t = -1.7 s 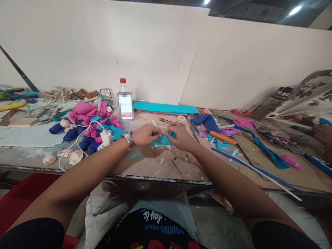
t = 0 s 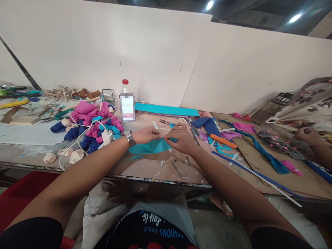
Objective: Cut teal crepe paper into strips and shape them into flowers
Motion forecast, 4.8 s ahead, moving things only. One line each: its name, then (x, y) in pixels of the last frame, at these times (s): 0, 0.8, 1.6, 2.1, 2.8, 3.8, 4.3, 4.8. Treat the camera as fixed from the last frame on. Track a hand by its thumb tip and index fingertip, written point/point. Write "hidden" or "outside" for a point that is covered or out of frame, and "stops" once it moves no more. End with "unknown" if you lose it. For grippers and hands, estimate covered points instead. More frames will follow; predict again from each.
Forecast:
teal crepe paper strip: (157, 146) (161, 144) (164, 144) (165, 144) (163, 145) (164, 143) (159, 142) (159, 146)
left hand: (163, 137)/(157, 142) (164, 136)/(161, 140) (165, 138)/(163, 140) (163, 139)/(162, 140) (160, 141)/(158, 142) (164, 138)/(160, 142) (156, 136)/(156, 140) (157, 140)/(156, 143)

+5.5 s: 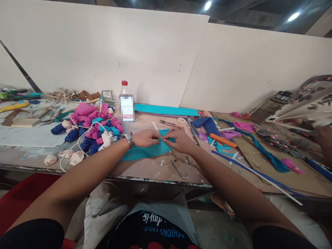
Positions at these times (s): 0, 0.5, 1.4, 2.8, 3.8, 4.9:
teal crepe paper strip: (156, 149) (155, 148) (156, 148) (163, 146) (159, 146) (157, 148)
left hand: (158, 142)/(156, 146) (158, 142)/(159, 145) (163, 140)/(160, 142) (163, 140)/(163, 141) (163, 139)/(158, 143) (161, 140)/(155, 143)

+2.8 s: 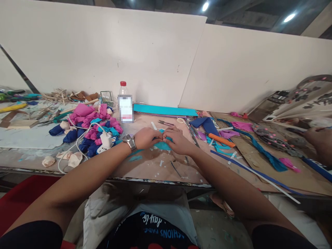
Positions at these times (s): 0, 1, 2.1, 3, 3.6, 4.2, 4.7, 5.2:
teal crepe paper strip: (162, 146) (158, 146) (156, 148) (155, 148) (156, 145) (157, 138) (156, 142) (154, 150)
left hand: (162, 140)/(161, 141) (162, 139)/(157, 143) (159, 140)/(154, 143) (154, 139)/(156, 143) (152, 138)/(154, 142) (152, 133)/(155, 134) (154, 134)/(156, 137) (160, 141)/(157, 143)
right hand: (162, 139)/(163, 142) (163, 137)/(165, 140) (165, 139)/(165, 142) (166, 139)/(166, 140) (167, 136)/(167, 138) (169, 132)/(169, 134) (167, 134)/(167, 136) (164, 139)/(164, 141)

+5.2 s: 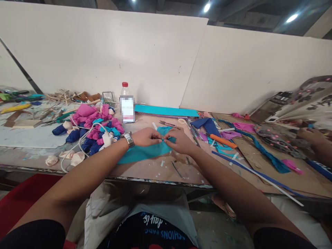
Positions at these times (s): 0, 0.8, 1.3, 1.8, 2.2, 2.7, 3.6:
teal crepe paper strip: (155, 150) (154, 150) (154, 149) (154, 150) (155, 149) (161, 146) (163, 144)

